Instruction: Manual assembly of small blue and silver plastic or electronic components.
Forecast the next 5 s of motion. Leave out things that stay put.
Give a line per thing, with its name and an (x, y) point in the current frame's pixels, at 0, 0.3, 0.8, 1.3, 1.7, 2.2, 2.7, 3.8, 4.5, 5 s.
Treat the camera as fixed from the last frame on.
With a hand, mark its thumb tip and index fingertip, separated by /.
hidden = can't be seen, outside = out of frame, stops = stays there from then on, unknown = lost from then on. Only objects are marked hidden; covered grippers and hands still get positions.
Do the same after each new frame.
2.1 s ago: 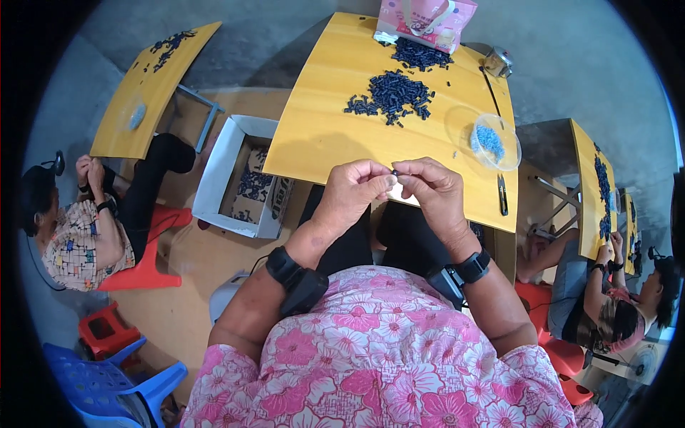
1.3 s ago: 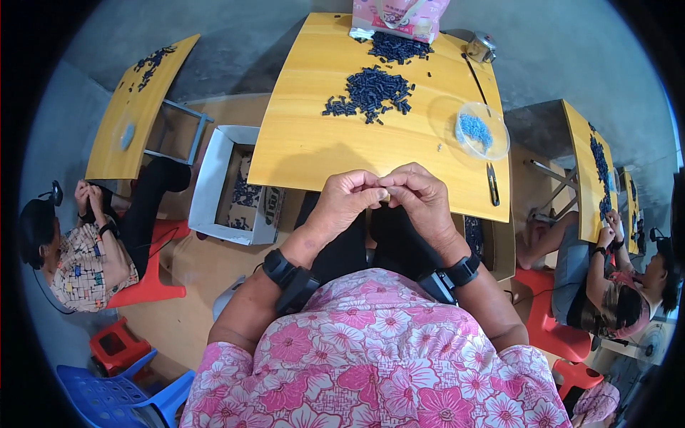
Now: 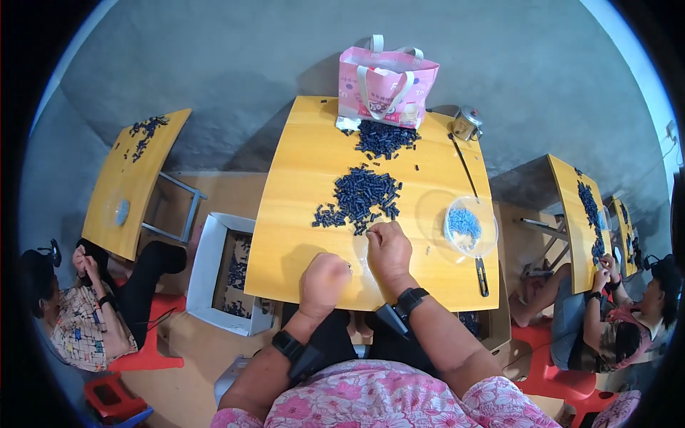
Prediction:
small dark blue plastic shell: (349, 267) (349, 265) (349, 261) (349, 269) (349, 299) (365, 322) stops
small dark blue plastic cap: hidden hidden hidden hidden hidden (384, 303) (374, 327) (370, 326) stops
left hand: (347, 272)/(344, 268) (345, 272)/(341, 268) (348, 266)/(344, 262) (348, 274)/(344, 271) (348, 306)/(348, 302) (364, 330)/(365, 325) (364, 337)/(365, 332) (367, 336)/(367, 332) (367, 335)/(367, 332) (365, 331)/(365, 326)
right hand: (372, 233)/(374, 234) (370, 235)/(373, 235) (377, 233)/(380, 234) (378, 244)/(379, 241) (382, 247)/(381, 240) (387, 304)/(379, 298) (378, 325)/(371, 321) (375, 328)/(371, 324) (383, 330)/(370, 326) (377, 328)/(371, 319)

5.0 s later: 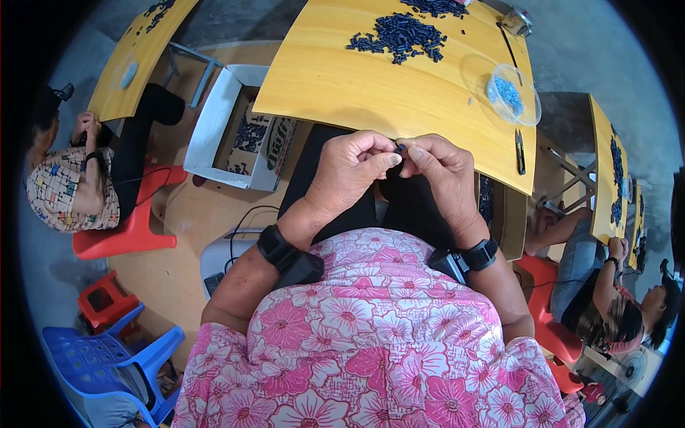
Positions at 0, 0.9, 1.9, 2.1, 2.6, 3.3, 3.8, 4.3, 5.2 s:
small dark blue plastic shell: (398, 151) (399, 147) (408, 151) (415, 149) (438, 150) (446, 147) (445, 138) (439, 130) (441, 153)
small dark blue plastic cap: (401, 148) (402, 146) (409, 146) (415, 145) (440, 148) (451, 142) (450, 131) (443, 131) (444, 150)
left hand: (393, 159)/(393, 155) (395, 159)/(398, 138) (421, 172)/(419, 135) (425, 171)/(425, 133) (430, 147)/(441, 136) (438, 151)/(445, 125) (440, 143)/(449, 120) (441, 141)/(441, 129) (434, 162)/(426, 165)
right hand: (410, 154)/(403, 142) (408, 146)/(394, 158) (406, 163)/(408, 142) (412, 163)/(415, 138) (435, 156)/(428, 150) (468, 134)/(443, 141) (465, 122)/(443, 133) (457, 126)/(440, 138) (448, 154)/(437, 143)

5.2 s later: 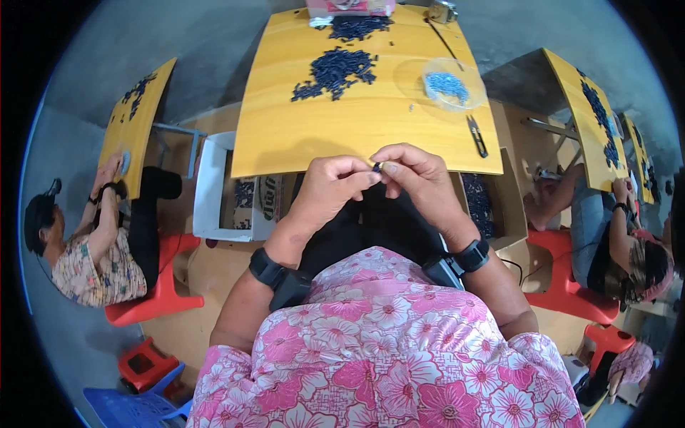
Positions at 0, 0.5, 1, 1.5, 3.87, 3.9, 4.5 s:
small dark blue plastic shell: (378, 168) (445, 179) hidden hidden hidden hidden hidden
small dark blue plastic cap: (380, 165) (447, 178) hidden hidden hidden hidden hidden
small dark blue plastic shell: hidden hidden hidden hidden (370, 133) (370, 135) (356, 165)
left hand: (374, 179)/(370, 184) (379, 195)/(386, 186) (335, 203)/(333, 197) (337, 200)/(335, 199) (336, 193)/(334, 189) (336, 193)/(335, 188) (349, 173)/(347, 166)
right hand: (383, 167)/(371, 161) (454, 176)/(447, 174) (519, 194)/(517, 193) (424, 140)/(426, 143) (371, 134)/(372, 132) (372, 136)/(373, 134) (359, 168)/(357, 164)

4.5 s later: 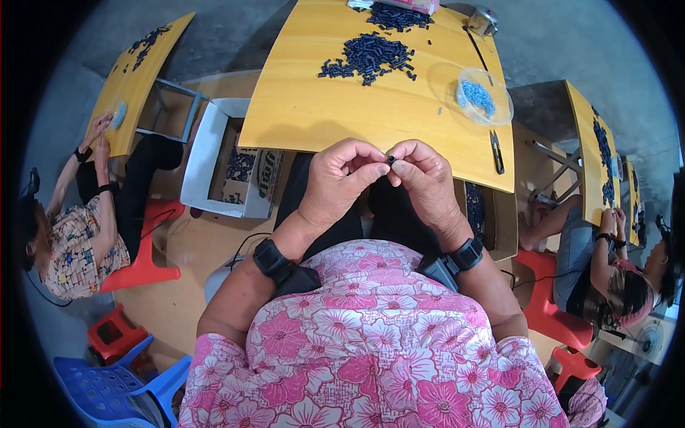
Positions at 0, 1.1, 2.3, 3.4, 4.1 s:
small dark blue plastic shell: (391, 160) (377, 163) (352, 175) (350, 174) (375, 163)
tiny silver metal piece: hidden hidden (438, 121) hidden (398, 158)
left hand: (383, 167)/(381, 160) (376, 171)/(379, 170) (348, 179)/(348, 172) (348, 178)/(347, 171) (369, 171)/(368, 166)
right hand: (393, 164)/(391, 160) (387, 164)/(381, 161) (445, 125)/(444, 119) (442, 138)/(442, 137) (406, 148)/(399, 141)

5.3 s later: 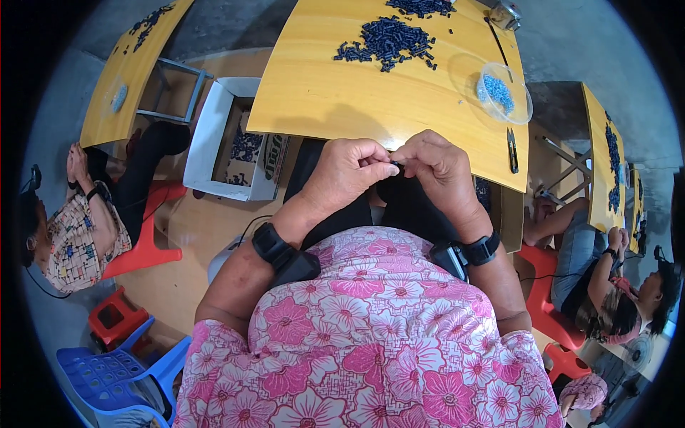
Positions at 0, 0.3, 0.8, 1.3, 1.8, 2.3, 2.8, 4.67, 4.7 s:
small dark blue plastic shell: (394, 163) (392, 160) (389, 155) (374, 162) (362, 169) (364, 167) (365, 166) (380, 167) (385, 169)
small dark blue plastic cap: hidden hidden hidden hidden hidden (388, 73) (397, 91) (457, 142) (459, 146)
left hand: (389, 170)/(386, 167) (388, 168)/(387, 166) (385, 163)/(384, 162) (380, 168)/(383, 165) (359, 172)/(356, 167) (360, 172)/(357, 165) (362, 169)/(358, 163) (370, 177)/(369, 173) (377, 179)/(375, 174)
right hand: (405, 161)/(397, 153) (402, 167)/(390, 155) (402, 160)/(392, 151) (394, 166)/(384, 157) (404, 93)/(401, 85) (388, 78)/(386, 70) (399, 92)/(398, 89) (462, 145)/(461, 132) (465, 148)/(462, 136)

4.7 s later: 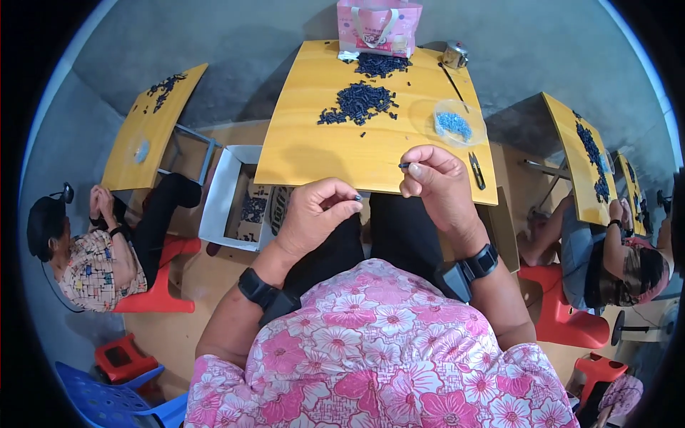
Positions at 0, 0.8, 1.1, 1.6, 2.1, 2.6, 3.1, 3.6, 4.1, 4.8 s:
small dark blue plastic shell: (358, 197) (388, 192) (382, 194) (380, 198) (379, 198) (377, 200) (379, 203) (377, 204) (376, 204) hidden
small dark blue plastic cap: (405, 165) (402, 181) (391, 186) (385, 191) (383, 193) (380, 198) (382, 201) (379, 203) (378, 201) hidden
left hand: (352, 205)/(351, 202) (384, 202)/(383, 197) (377, 203)/(374, 199) (375, 205)/(372, 203) (373, 205)/(370, 202) (372, 207)/(367, 206) (371, 209)/(367, 209) (371, 210)/(366, 210) (372, 210)/(370, 211) (373, 210)/(372, 209)
right hand: (409, 165)/(405, 156) (408, 174)/(399, 173) (399, 179)/(390, 179) (391, 183)/(383, 185) (388, 186)/(383, 187) (382, 194)/(380, 190) (380, 195)/(379, 193) (378, 194)/(377, 199) (379, 191)/(376, 196) (373, 196)/(372, 201)

